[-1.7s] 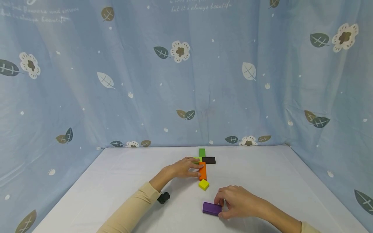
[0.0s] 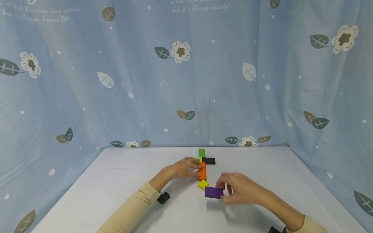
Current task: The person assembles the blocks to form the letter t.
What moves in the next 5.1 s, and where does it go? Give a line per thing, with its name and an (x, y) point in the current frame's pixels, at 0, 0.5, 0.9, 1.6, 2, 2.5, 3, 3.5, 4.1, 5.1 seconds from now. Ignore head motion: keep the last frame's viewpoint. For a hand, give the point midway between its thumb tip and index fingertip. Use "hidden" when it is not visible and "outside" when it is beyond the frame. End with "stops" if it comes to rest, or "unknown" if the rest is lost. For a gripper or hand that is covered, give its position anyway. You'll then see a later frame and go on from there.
purple rectangular block: (214, 193) (215, 188) (216, 185) (216, 182) (218, 182) (218, 181) (219, 182) (218, 182) (217, 183) hidden
right hand: (219, 196) (220, 191) (221, 187) (221, 185) stops

